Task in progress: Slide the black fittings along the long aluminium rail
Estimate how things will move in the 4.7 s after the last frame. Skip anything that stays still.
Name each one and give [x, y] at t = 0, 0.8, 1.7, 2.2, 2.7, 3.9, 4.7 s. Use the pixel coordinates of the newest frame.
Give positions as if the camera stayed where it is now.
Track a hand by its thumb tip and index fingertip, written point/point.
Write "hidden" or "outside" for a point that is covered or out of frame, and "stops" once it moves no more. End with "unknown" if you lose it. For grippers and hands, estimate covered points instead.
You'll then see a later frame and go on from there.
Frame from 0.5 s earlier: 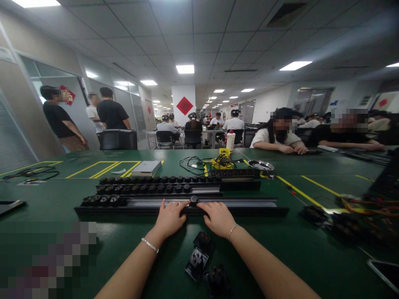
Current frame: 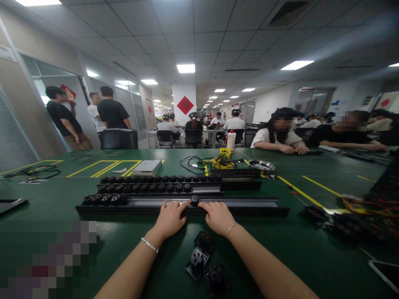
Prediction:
black plastic fitting: [195, 200] [200, 201] [203, 201] [205, 201] [206, 201] [210, 200] [212, 201]
right hand: [208, 215]/[199, 206] [213, 212]/[204, 206] [216, 212]/[206, 207] [218, 211]/[209, 207] [219, 211]/[210, 206] [224, 211]/[215, 207] [225, 211]/[217, 208]

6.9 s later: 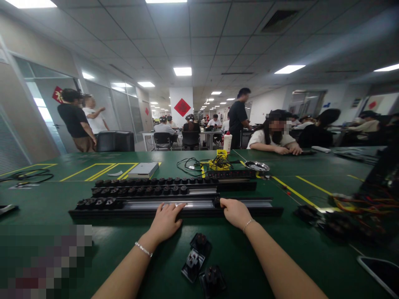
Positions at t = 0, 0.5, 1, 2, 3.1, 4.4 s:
black plastic fitting: [216, 202] [218, 201] [221, 201] [226, 202] [229, 198] [240, 200]
right hand: [228, 209]/[222, 209] [229, 208]/[224, 210] [231, 208]/[227, 210] [235, 204]/[233, 210] [227, 201]/[230, 194] [236, 200]/[241, 191]

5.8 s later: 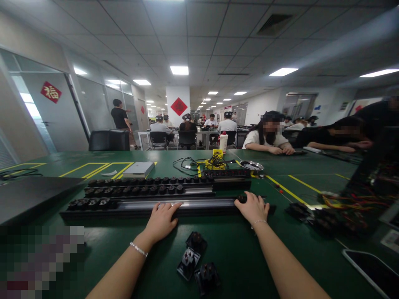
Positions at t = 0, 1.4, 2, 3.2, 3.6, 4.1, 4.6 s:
black plastic fitting: [242, 199] [250, 198] [252, 198] [255, 199] [257, 198] [260, 199] [263, 199]
right hand: [238, 200]/[245, 193] [247, 200]/[251, 193] [249, 199]/[251, 192] [251, 198]/[256, 195] [253, 198]/[258, 195] [256, 199]/[260, 195] [258, 198]/[267, 193]

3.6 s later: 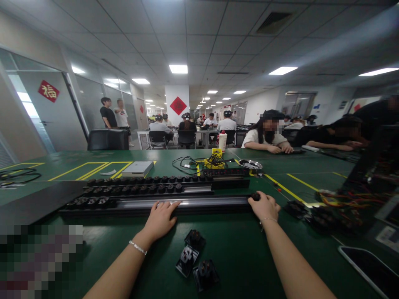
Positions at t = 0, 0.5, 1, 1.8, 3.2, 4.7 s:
black plastic fitting: [256, 197] [259, 197] [261, 197] [264, 197] [270, 198] [275, 198]
right hand: [251, 197]/[257, 193] [254, 197]/[259, 194] [257, 196]/[266, 192] [259, 197]/[267, 194] [264, 197]/[270, 195] [270, 198]/[274, 196]

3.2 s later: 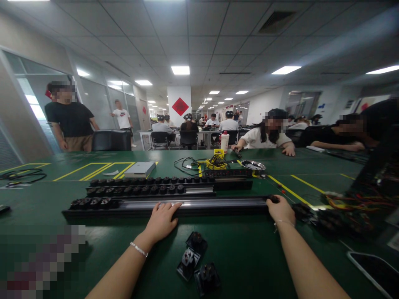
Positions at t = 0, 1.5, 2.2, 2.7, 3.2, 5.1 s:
black plastic fitting: [274, 199] [279, 200] [283, 202] [292, 205] [294, 208] hidden
left hand: [175, 219]/[181, 204] [175, 219]/[181, 205] [175, 220]/[181, 205] [175, 220]/[181, 205] [140, 201]/[138, 194] unknown
right hand: [267, 199]/[273, 197] [273, 199]/[278, 198] [278, 201]/[282, 200] [288, 205]/[291, 202] [292, 210]/[292, 200] [259, 199]/[256, 195]

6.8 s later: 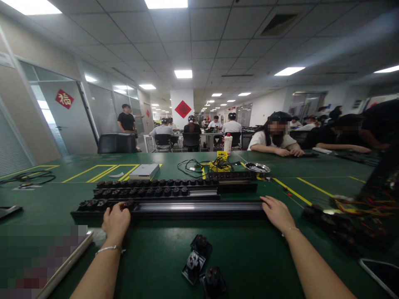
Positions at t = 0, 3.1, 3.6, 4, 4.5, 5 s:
black plastic fitting: [130, 205] hidden [147, 205] [150, 205] [151, 205] [154, 204]

